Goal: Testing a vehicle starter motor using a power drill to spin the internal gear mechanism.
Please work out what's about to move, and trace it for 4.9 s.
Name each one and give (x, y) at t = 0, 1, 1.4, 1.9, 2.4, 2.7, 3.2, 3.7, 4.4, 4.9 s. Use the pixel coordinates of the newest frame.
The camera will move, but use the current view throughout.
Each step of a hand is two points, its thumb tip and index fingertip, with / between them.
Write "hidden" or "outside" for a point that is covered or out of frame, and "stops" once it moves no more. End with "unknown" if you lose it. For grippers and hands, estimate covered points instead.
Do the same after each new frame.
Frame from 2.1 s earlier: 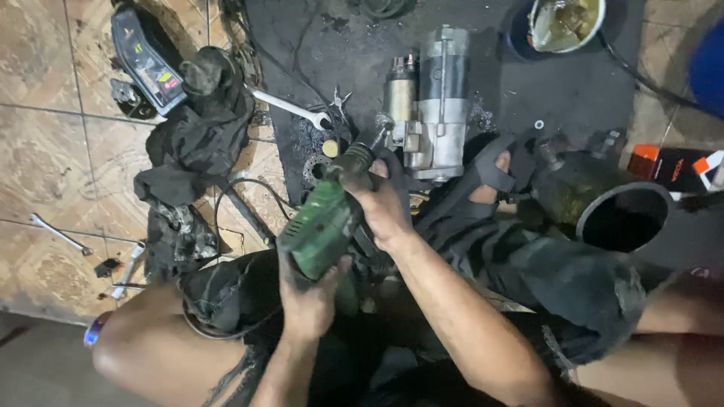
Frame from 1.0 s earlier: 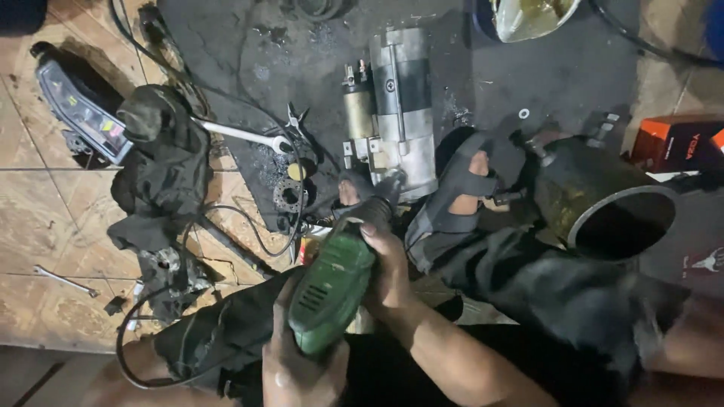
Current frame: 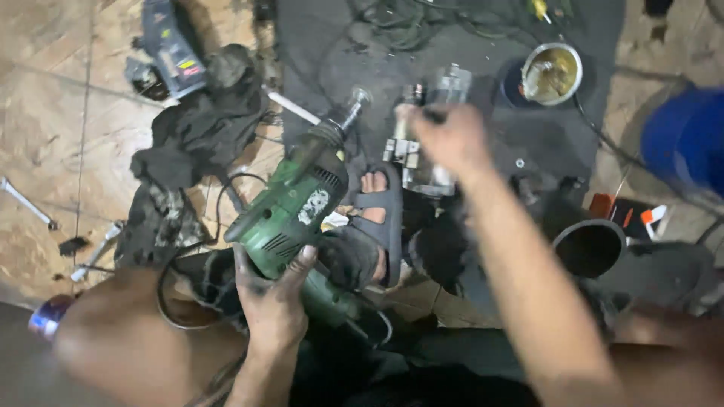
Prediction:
green corded power drill: (299, 194) (288, 202) (256, 222) (213, 212) (252, 218) (294, 225) (351, 219) (389, 222) (398, 213) (400, 210)
silver starter motor: (433, 138) (440, 137) (411, 160) (416, 153) (443, 165) (446, 171) (454, 169) stops
left hand: (309, 254)/(273, 223) (296, 258)/(265, 226) (268, 280)/(228, 253) (231, 272)/(186, 247) (267, 277)/(225, 248) (299, 285)/(268, 245) (362, 279)/(332, 246) (382, 280)/(363, 230) (399, 271)/(385, 219) (395, 270)/(381, 219)
right hand: (405, 115)/(421, 125) (431, 84)/(489, 60) (390, 138)/(410, 72) (454, 181)/(455, 114) (478, 188)/(464, 147) (466, 193)/(474, 164) (379, 190)/(352, 192) (400, 194)/(389, 194) (415, 187)/(394, 187) (414, 184)/(399, 182)

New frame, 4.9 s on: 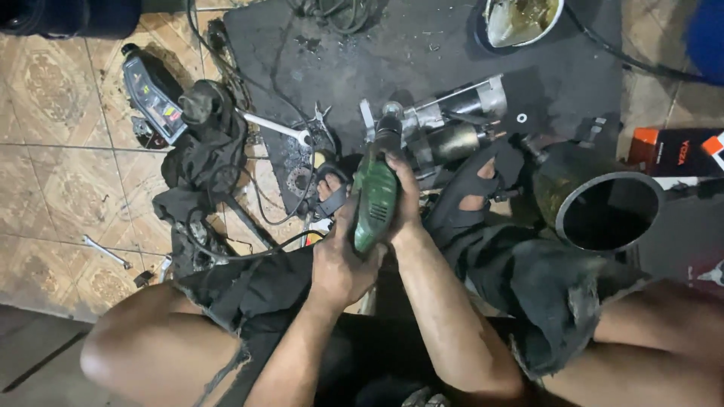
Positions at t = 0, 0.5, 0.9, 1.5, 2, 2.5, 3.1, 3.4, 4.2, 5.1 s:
green corded power drill: (378, 184) (357, 187) (348, 198) (347, 202) (344, 196) (334, 184) (337, 178) (335, 177) (342, 168) (347, 166)
left hand: (383, 247)/(358, 198) (362, 235)/(329, 183) (356, 247)/(322, 199) (352, 252)/(321, 201) (357, 250)/(325, 209) (337, 221)/(294, 186) (330, 214)/(292, 180) (332, 209)/(294, 170) (338, 205)/(297, 171) (342, 201)/(303, 167)
right hand: (388, 154)/(376, 155) (376, 161)/(372, 166) (346, 164)/(354, 170) (350, 170)/(349, 171) (383, 169)/(375, 168) (345, 161)/(347, 175) (340, 154)/(350, 160) (344, 155)/(356, 162) (356, 145)/(365, 155) (365, 144)/(368, 156)

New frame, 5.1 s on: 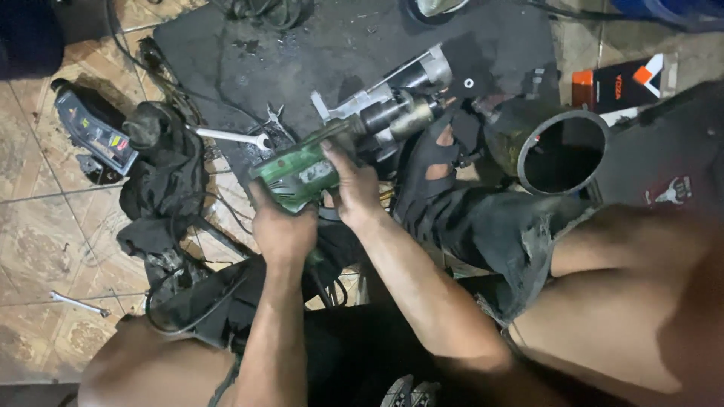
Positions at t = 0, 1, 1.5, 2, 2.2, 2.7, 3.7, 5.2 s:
green corded power drill: (308, 168) (309, 173) (315, 173) (311, 173) (318, 172) (320, 166) (308, 173) (297, 189)
left hand: (310, 203)/(264, 178) (311, 208)/(265, 180) (314, 207)/(269, 179) (313, 210)/(268, 184) (322, 202)/(277, 179) (320, 200)/(270, 173) (311, 211)/(260, 186) (298, 222)/(250, 197)
right hand: (319, 144)/(328, 154) (324, 150)/(331, 162) (332, 154)/(339, 168) (330, 157)/(335, 170) (335, 142)/(341, 159) (337, 137)/(344, 155) (323, 156)/(334, 165) (309, 166)/(324, 173)

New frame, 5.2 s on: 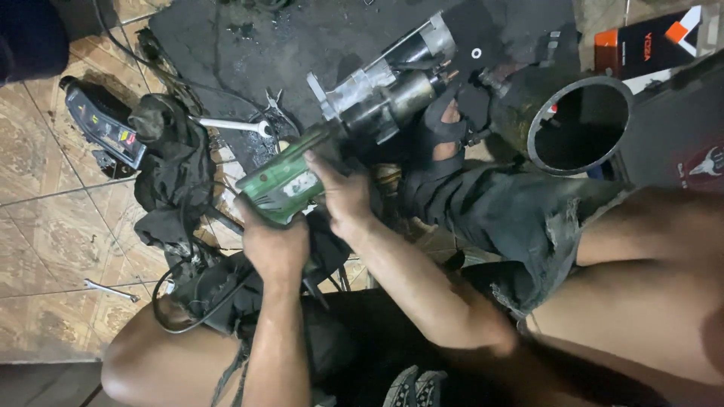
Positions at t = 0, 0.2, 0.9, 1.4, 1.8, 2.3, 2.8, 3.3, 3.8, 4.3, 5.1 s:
green corded power drill: (292, 179) (294, 171) (220, 185) (235, 205) (250, 224) (292, 213) (327, 198) (328, 197) (315, 204) (316, 200) (318, 188)
silver starter motor: (387, 81) (387, 81) (377, 105) (395, 112) (368, 114) (350, 90) stops
left hand: (295, 212)/(245, 190) (300, 205)/(249, 182) (246, 256)/(250, 228) (256, 253)/(238, 226) (297, 271)/(236, 247) (334, 267)/(278, 233) (347, 253)/(302, 194) (343, 247)/(298, 194) (344, 261)/(301, 220) (348, 248)/(321, 219) (355, 236)/(334, 215)
right hand: (300, 154)/(320, 160) (305, 150)/(321, 160) (361, 131)/(393, 129) (403, 142)/(422, 131) (384, 124)/(407, 120) (317, 123)/(325, 144) (317, 155)/(323, 148) (302, 160)/(316, 151) (311, 157)/(319, 169) (289, 158)/(319, 159) (296, 154)/(323, 155)

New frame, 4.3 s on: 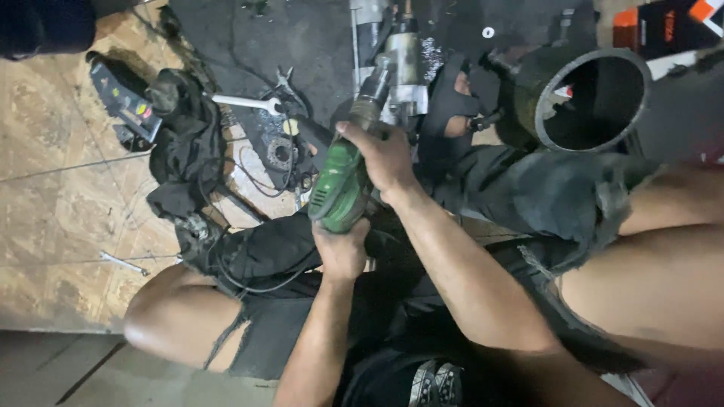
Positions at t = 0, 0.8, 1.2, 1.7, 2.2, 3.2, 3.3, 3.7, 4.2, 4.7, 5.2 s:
green corded power drill: (345, 170) (347, 160) (342, 161) (348, 140) (365, 134) (399, 145) (391, 146) (387, 154) (382, 146) (383, 156) (382, 181)
left hand: (373, 220)/(348, 191) (380, 209)/(359, 188) (375, 210)/(354, 187) (382, 193)/(358, 169) (389, 183)/(342, 144) (407, 211)/(396, 164) (400, 211)/(386, 163) (383, 220)/(375, 164) (382, 203)/(372, 141) (381, 219)/(374, 168) (373, 242)/(371, 191)
right hand: (325, 123)/(349, 131) (330, 121)/(352, 128) (325, 121)/(348, 132) (334, 89)/(349, 107) (355, 80)/(363, 93) (377, 106)/(404, 102) (378, 114)/(394, 111) (361, 117)/(381, 105) (361, 110)/(374, 106) (364, 121)/(375, 118) (357, 148)/(375, 141)

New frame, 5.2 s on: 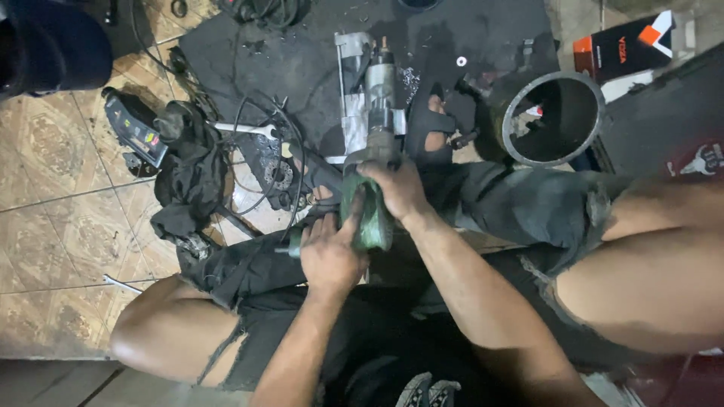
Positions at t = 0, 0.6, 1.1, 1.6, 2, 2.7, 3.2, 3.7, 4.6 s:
green corded power drill: (369, 194) (367, 204) (364, 206) (354, 203) (357, 203) (354, 199) (355, 197) (355, 193) (388, 170)
left hand: (362, 252)/(359, 204) (360, 257)/(354, 206) (358, 262)/(348, 210) (350, 255)/(336, 202) (353, 257)/(336, 200) (355, 263)/(335, 192) (359, 261)/(336, 201) (353, 257)/(342, 198) (331, 92)/(311, 79)
right hand: (343, 163)/(363, 158) (343, 177)/(360, 169) (359, 179)/(363, 169) (346, 176)/(346, 179) (329, 165)/(376, 163) (332, 167)/(368, 160) (333, 167)/(369, 158) (327, 160)/(369, 152) (363, 137)/(399, 113)

